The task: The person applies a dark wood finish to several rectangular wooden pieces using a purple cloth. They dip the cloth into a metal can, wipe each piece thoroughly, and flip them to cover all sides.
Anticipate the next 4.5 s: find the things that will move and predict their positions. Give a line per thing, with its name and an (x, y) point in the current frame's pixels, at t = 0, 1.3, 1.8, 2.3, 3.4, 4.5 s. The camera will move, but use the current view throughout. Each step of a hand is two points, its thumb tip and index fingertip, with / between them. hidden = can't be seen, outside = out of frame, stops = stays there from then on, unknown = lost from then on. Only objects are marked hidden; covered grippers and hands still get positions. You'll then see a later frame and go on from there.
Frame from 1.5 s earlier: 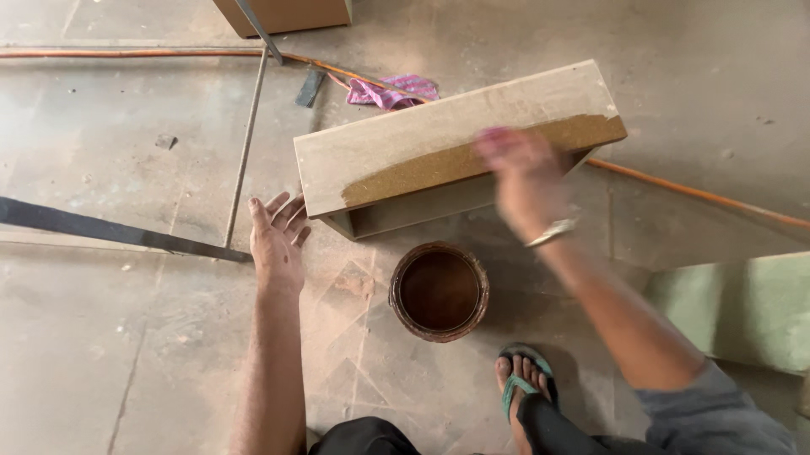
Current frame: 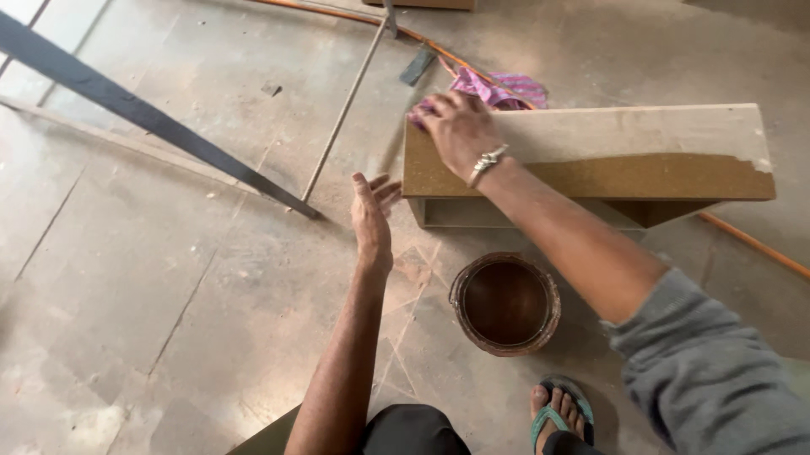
purple wiping cloth: (421, 114) (622, 109) (757, 146) (563, 146) (425, 123) (452, 185)
left hand: (356, 179)/(387, 176) (416, 176)/(396, 161) (410, 175)/(396, 166) (397, 172)/(390, 162) (365, 178)/(387, 169) (330, 195)/(380, 187)
right hand: (444, 122)/(424, 109) (633, 125)/(618, 116) (770, 178)/(752, 141) (555, 175)/(545, 148) (438, 143)/(425, 125) (457, 223)/(437, 197)

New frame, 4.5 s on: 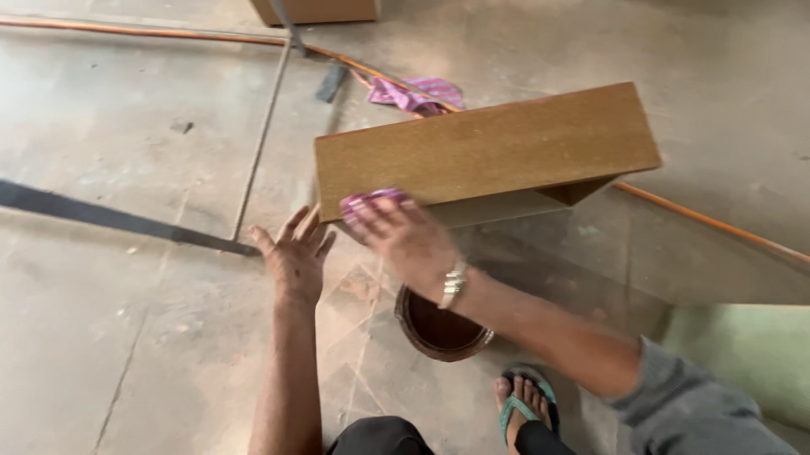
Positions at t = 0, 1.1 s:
purple wiping cloth: (370, 202) (502, 347)
metal can of dark wood finish: (443, 318) (480, 350)
left hand: (254, 230)/(309, 211) (423, 369)/(418, 316)
right hand: (382, 239)/(357, 217) (514, 380)/(503, 330)

